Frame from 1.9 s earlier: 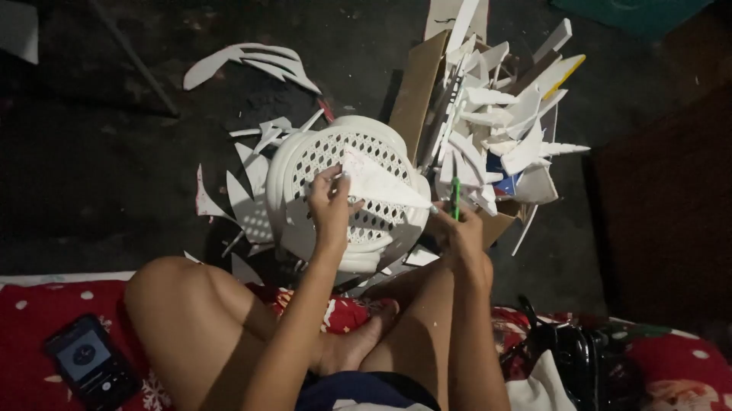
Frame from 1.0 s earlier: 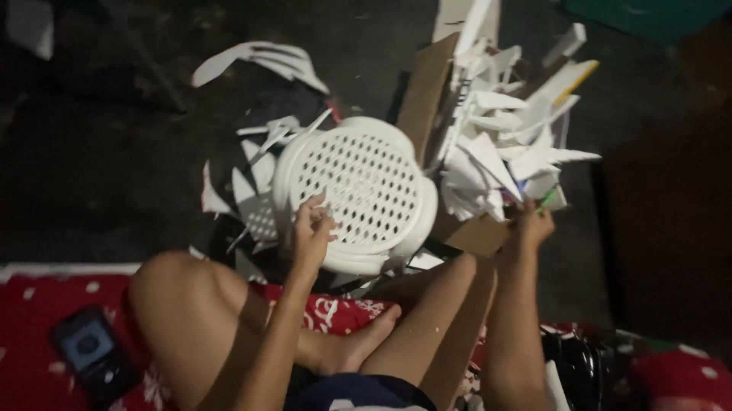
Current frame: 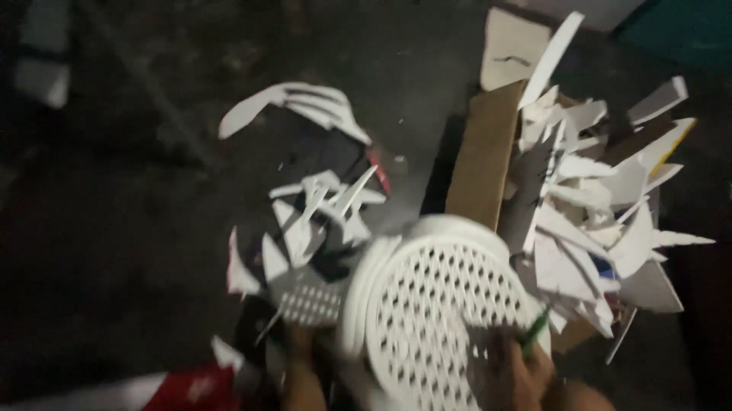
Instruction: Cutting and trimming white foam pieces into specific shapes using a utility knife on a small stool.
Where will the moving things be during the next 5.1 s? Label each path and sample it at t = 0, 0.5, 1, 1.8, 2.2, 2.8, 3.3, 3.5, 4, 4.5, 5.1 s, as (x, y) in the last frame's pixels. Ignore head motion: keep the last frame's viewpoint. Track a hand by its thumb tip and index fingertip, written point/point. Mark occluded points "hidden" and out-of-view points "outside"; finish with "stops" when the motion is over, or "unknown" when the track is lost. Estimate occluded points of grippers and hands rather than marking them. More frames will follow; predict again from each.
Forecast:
green utility knife: (537, 312) (560, 385) (537, 285) (448, 251) (435, 238) (433, 242) (432, 254) (433, 264) (437, 285) (442, 307) (451, 306)
large pointed white foam piece: (303, 288) (315, 298) (352, 246) (422, 251) (419, 249) (418, 253) (418, 255) (419, 254) (422, 256) (425, 253) (425, 248)
left hand: (300, 266)/(291, 260) (294, 319)/(292, 323) (328, 277)/(324, 274) (408, 236)/(416, 224) (413, 219)/(416, 203) (412, 219)/(414, 202) (410, 218)/(413, 203) (408, 217)/(413, 202) (409, 216)/(412, 200) (407, 215)/(411, 200) (411, 214)/(424, 196)

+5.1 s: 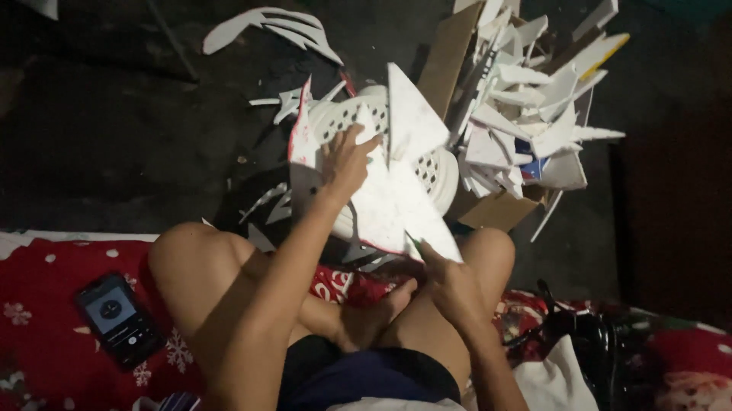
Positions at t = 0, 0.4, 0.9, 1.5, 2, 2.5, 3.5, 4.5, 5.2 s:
green utility knife: (415, 243) (431, 243) (363, 212) (361, 217) (366, 231) (459, 212) (476, 208) (461, 204) (450, 200)
large pointed white foam piece: (387, 194) (388, 199) (396, 199) (393, 199) (394, 201) (390, 197) (407, 191) (401, 182) (385, 171)
red-edged foam offcut: hidden hidden hidden hidden hidden hidden (350, 104) (261, 163) (261, 163)
left hand: (367, 161)/(377, 141) (367, 158)/(379, 143) (370, 166)/(376, 150) (370, 165)/(377, 145) (370, 164)/(377, 145) (360, 161)/(359, 136) (361, 168)/(360, 167) (393, 176)/(379, 180) (386, 179)/(390, 181)
right hand: (435, 280)/(419, 243) (441, 285)/(430, 239) (366, 254)/(365, 214) (364, 260)/(366, 217) (373, 271)/(372, 230) (455, 248)/(465, 223) (450, 217)/(455, 217) (442, 211)/(444, 209) (428, 211)/(429, 213)

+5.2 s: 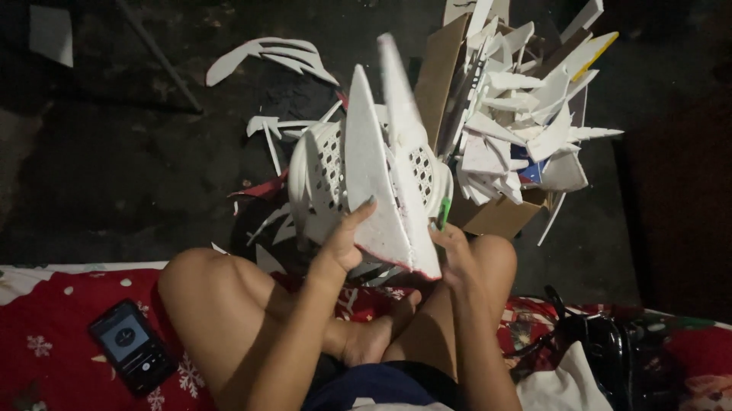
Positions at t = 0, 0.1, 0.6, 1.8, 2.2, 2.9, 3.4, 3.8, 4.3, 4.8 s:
green utility knife: (444, 212) (445, 211) (437, 205) (431, 170) (428, 171) (471, 154) (437, 196) (438, 193) (419, 182) (411, 177)
large pointed white foam piece: (377, 188) (367, 181) (347, 178) (379, 198) (361, 184) (353, 198) (368, 212) (373, 210) (376, 203) (383, 201)
notched double-triangle foam piece: hidden (408, 157) (371, 135) stops
left hand: (376, 197)/(382, 198) (366, 188)/(383, 191) (355, 187)/(339, 182) (379, 220)/(372, 221) (372, 211)/(360, 204) (334, 188)/(322, 192) (386, 270)/(381, 278) (388, 227)/(383, 190) (397, 221)/(391, 189) (395, 196)/(390, 178)
right hand: (423, 224)/(424, 226) (426, 222)/(423, 226) (425, 216)/(427, 214) (408, 178)/(411, 180) (409, 184)/(407, 183) (449, 166)/(453, 157) (432, 212)/(431, 197) (438, 215)/(441, 188) (418, 198)/(418, 172) (417, 202)/(412, 176)

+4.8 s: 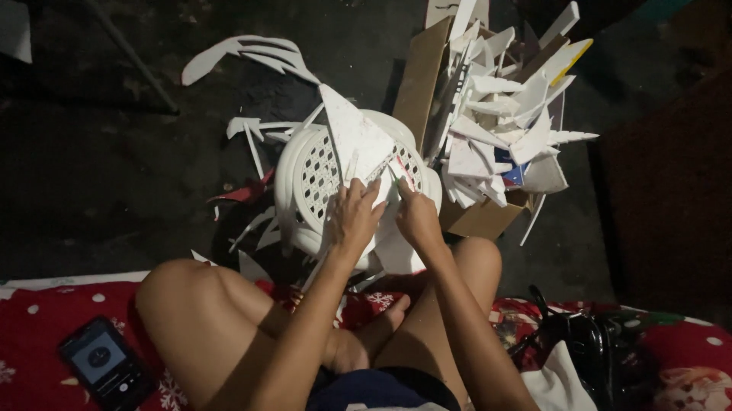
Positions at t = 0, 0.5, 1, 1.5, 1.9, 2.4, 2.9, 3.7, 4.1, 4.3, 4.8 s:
green utility knife: (399, 183) (401, 189) (407, 206) (418, 236) (427, 179) (421, 177) (439, 172) (419, 194) (401, 195) (398, 188) (398, 189)
left hand: (383, 203)/(378, 185) (384, 203)/(378, 182) (383, 201)/(377, 181) (383, 203)/(377, 182) (399, 235)/(379, 185) (401, 235)/(377, 181) (392, 211)/(334, 162) (386, 174)/(352, 169) (386, 173)/(358, 170) (387, 174)/(361, 173) (385, 176)/(362, 176)
right hand: (405, 209)/(399, 182) (408, 220)/(401, 191) (420, 234)/(409, 209) (432, 269)/(419, 233) (426, 193)/(432, 181) (410, 179)/(412, 187) (423, 179)/(425, 178) (415, 214)/(409, 205) (400, 210)/(400, 194) (398, 211)/(400, 190) (400, 209)/(399, 198)

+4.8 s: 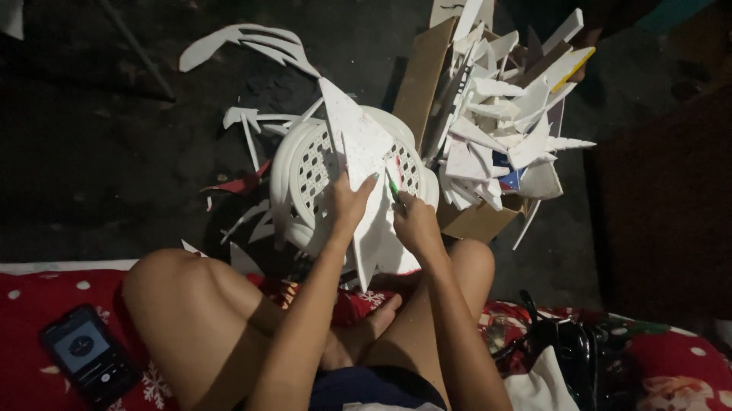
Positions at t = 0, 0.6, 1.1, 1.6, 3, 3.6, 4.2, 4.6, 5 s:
green utility knife: (393, 188) (391, 196) (391, 206) (391, 193) (392, 207) (395, 214) (395, 218) (396, 216) (388, 214)
large pointed white foam piece: (367, 203) (366, 206) (366, 199) (368, 189) (362, 172) (362, 163) (361, 158) (361, 155) (352, 149)
left hand: (381, 174)/(357, 173) (379, 174)/(355, 166) (374, 168)/(353, 168) (379, 170)/(349, 176) (388, 168)/(356, 172) (384, 159)/(361, 164) (380, 151)/(362, 155) (384, 166)/(366, 174) (375, 150)/(359, 161)
right hand: (394, 209)/(393, 198) (390, 218)/(391, 209) (393, 225)/(392, 216) (392, 213)/(391, 202) (391, 222)/(388, 213) (395, 230)/(393, 221) (397, 234)/(394, 222) (394, 229)/(392, 215) (387, 235)/(388, 219)

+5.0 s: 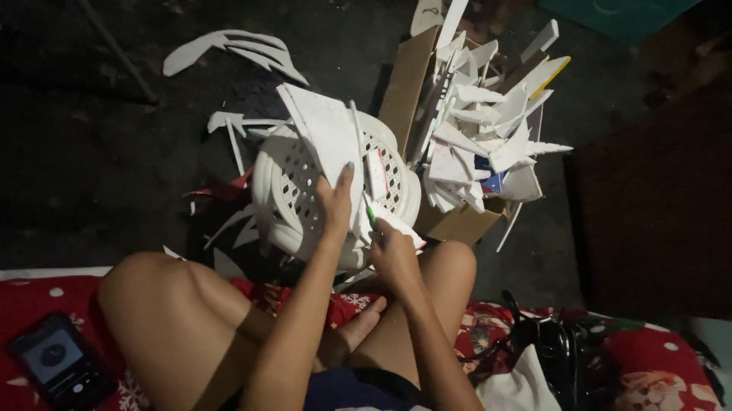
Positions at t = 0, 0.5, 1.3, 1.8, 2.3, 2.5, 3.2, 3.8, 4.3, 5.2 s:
green utility knife: (372, 216) (370, 215) (371, 240) (373, 226) (371, 218) (372, 212) (388, 214) (423, 180) (435, 204) (393, 232)
large pointed white foam piece: (335, 152) (338, 148) (333, 149) (340, 132) (327, 110) (330, 104) (324, 109) (350, 147) (365, 159) (352, 203)
left hand: (357, 153)/(342, 164) (358, 159)/(347, 169) (358, 151)/(339, 162) (364, 173)/(348, 173) (352, 151)/(324, 154) (355, 152)/(329, 150) (347, 155)/(332, 149) (346, 204)/(342, 209) (247, 185)/(294, 165) (358, 197)/(345, 183)
right hand: (371, 237)/(372, 221) (371, 240)/(371, 224) (371, 264)/(371, 244) (372, 252)/(373, 231) (370, 242)/(373, 221) (371, 243)/(373, 224) (387, 233)/(387, 224) (405, 189)/(412, 182) (416, 194)/(427, 200) (391, 231)/(385, 226)

